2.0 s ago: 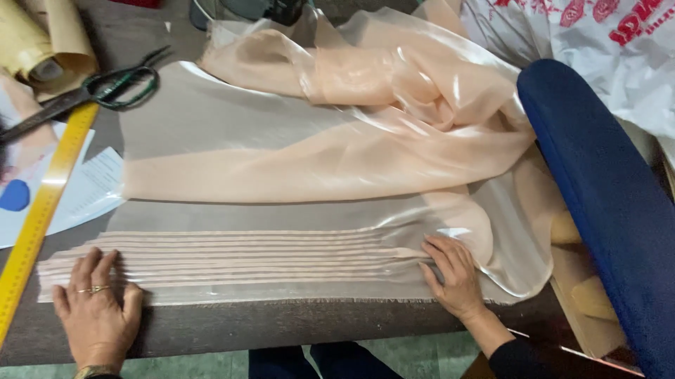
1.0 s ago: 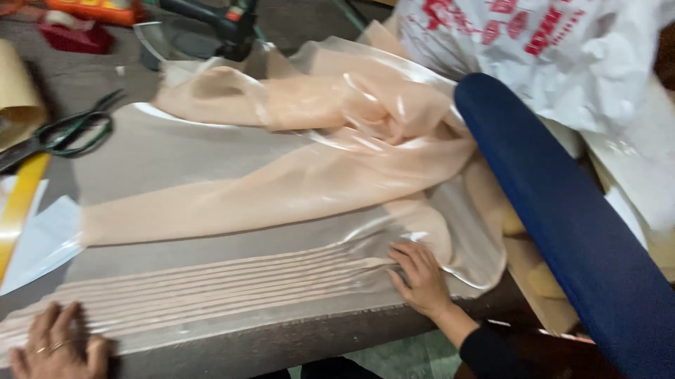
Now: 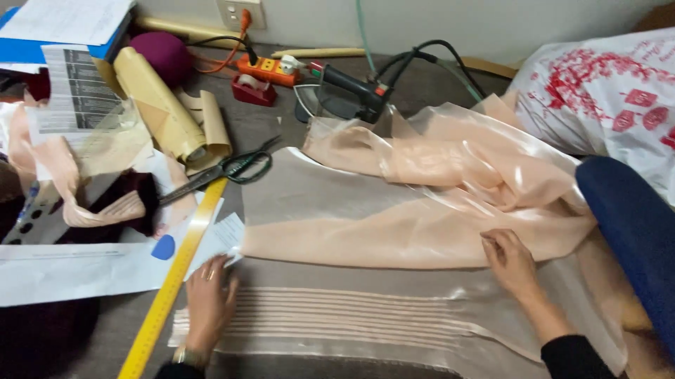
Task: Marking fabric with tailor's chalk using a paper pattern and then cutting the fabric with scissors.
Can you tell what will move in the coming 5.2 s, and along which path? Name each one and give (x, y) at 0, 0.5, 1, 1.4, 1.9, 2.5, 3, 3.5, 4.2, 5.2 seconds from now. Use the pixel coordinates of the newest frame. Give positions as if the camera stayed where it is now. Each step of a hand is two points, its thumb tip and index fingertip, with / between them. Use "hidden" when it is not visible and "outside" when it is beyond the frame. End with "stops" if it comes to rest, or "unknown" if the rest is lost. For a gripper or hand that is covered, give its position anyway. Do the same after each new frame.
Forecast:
sheer peach fabric with pleats: (406, 237) (406, 237) (410, 230) (392, 231) (373, 209) (373, 212) (394, 218) (386, 224) stops
left hand: (235, 281)/(231, 258) (216, 183)/(214, 167) (283, 161)/(277, 146) (272, 144)/(270, 144) (235, 111)/(231, 109) (222, 101)/(224, 107) (299, 228)/(306, 201) (285, 275)/(282, 241) (249, 323)/(239, 288) (251, 323)/(241, 289)
right hand: (487, 243)/(483, 235) (459, 227)/(459, 215) (487, 216)/(488, 192) (513, 183)/(507, 182) (484, 121)/(482, 121) (478, 113)/(478, 96) (441, 239)/(440, 226) (441, 284)/(444, 262) (444, 326)/(450, 297) (448, 322)/(452, 296)

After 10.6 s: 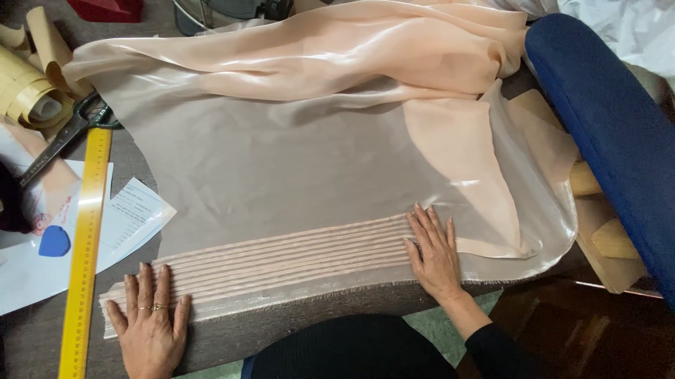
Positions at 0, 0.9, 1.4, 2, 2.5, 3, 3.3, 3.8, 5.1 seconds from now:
sheer peach fabric with pleats: (332, 149) (335, 155) (342, 150) (338, 147) (331, 144) (340, 143) (344, 144) (339, 151) (369, 160)
large green-handled tailor's scissors: (76, 126) (76, 126) (76, 126) (76, 126) (72, 134) (45, 135) outside (63, 198) outside
left hand: (188, 302)/(164, 267) (185, 302)/(162, 268) (175, 300)/(144, 272) (48, 165)/(46, 145) (53, 158)/(37, 134) (36, 165)/(22, 156) outside (78, 283)/(66, 261) (391, 262)/(393, 224)
right hand: (406, 242)/(408, 213) (404, 244)/(408, 214) (432, 231)/(432, 212) (445, 230)/(444, 216) (454, 243)/(452, 228) (448, 244)/(444, 232) (449, 240)/(444, 227) (524, 207)/(510, 187) outside

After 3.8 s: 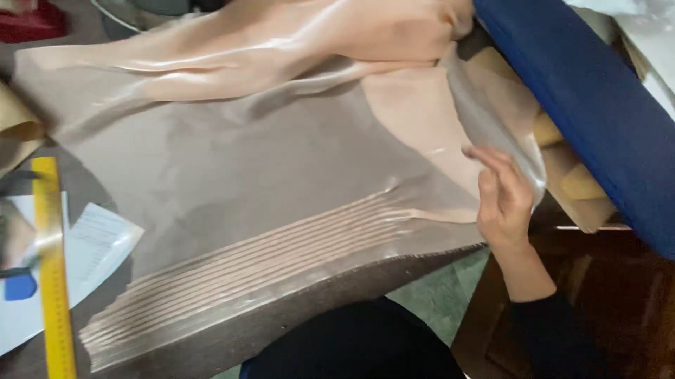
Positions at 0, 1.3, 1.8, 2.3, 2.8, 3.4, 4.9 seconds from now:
sheer peach fabric with pleats: (295, 142) (331, 145) (324, 145) (316, 146) (317, 144) (308, 137) (313, 130)
large green-handled tailor's scissors: (21, 237) (474, 342) (452, 300) (451, 296) (458, 293) (434, 267) (427, 242)
left hand: (58, 320)/(40, 300) (372, 243)/(369, 205) (376, 249)/(369, 206) (377, 251)/(368, 207) (379, 251)/(369, 207) (378, 249)/(368, 205) (375, 245)/(376, 213)
right hand: (483, 168)/(468, 150) (476, 344)/(466, 362) (452, 304)/(434, 304) (449, 300)/(456, 289) (451, 295)/(458, 316) (429, 269)/(439, 261) (435, 303)/(422, 253)

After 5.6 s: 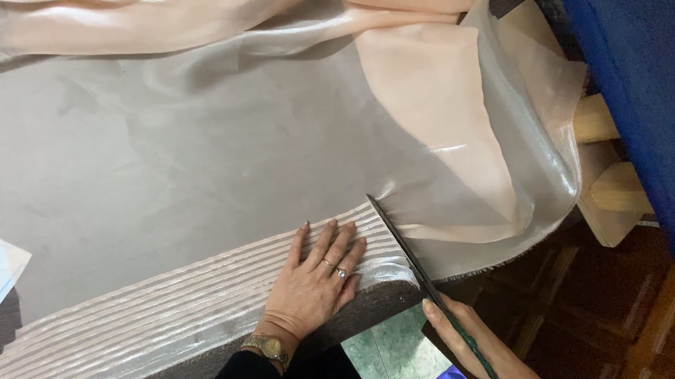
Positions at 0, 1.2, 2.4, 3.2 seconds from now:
sheer peach fabric with pleats: (274, 135) (273, 132) (290, 143) (295, 151)
large green-handled tailor's scissors: (429, 288) (427, 289) (484, 193) (475, 171)
left hand: (360, 278)/(364, 238) (361, 278)/(367, 238) (372, 276)/(361, 251) (396, 269)/(380, 241)
right hand: outside/(422, 303) (422, 378)/(418, 304) (539, 169)/(527, 175) (486, 183)/(489, 192)

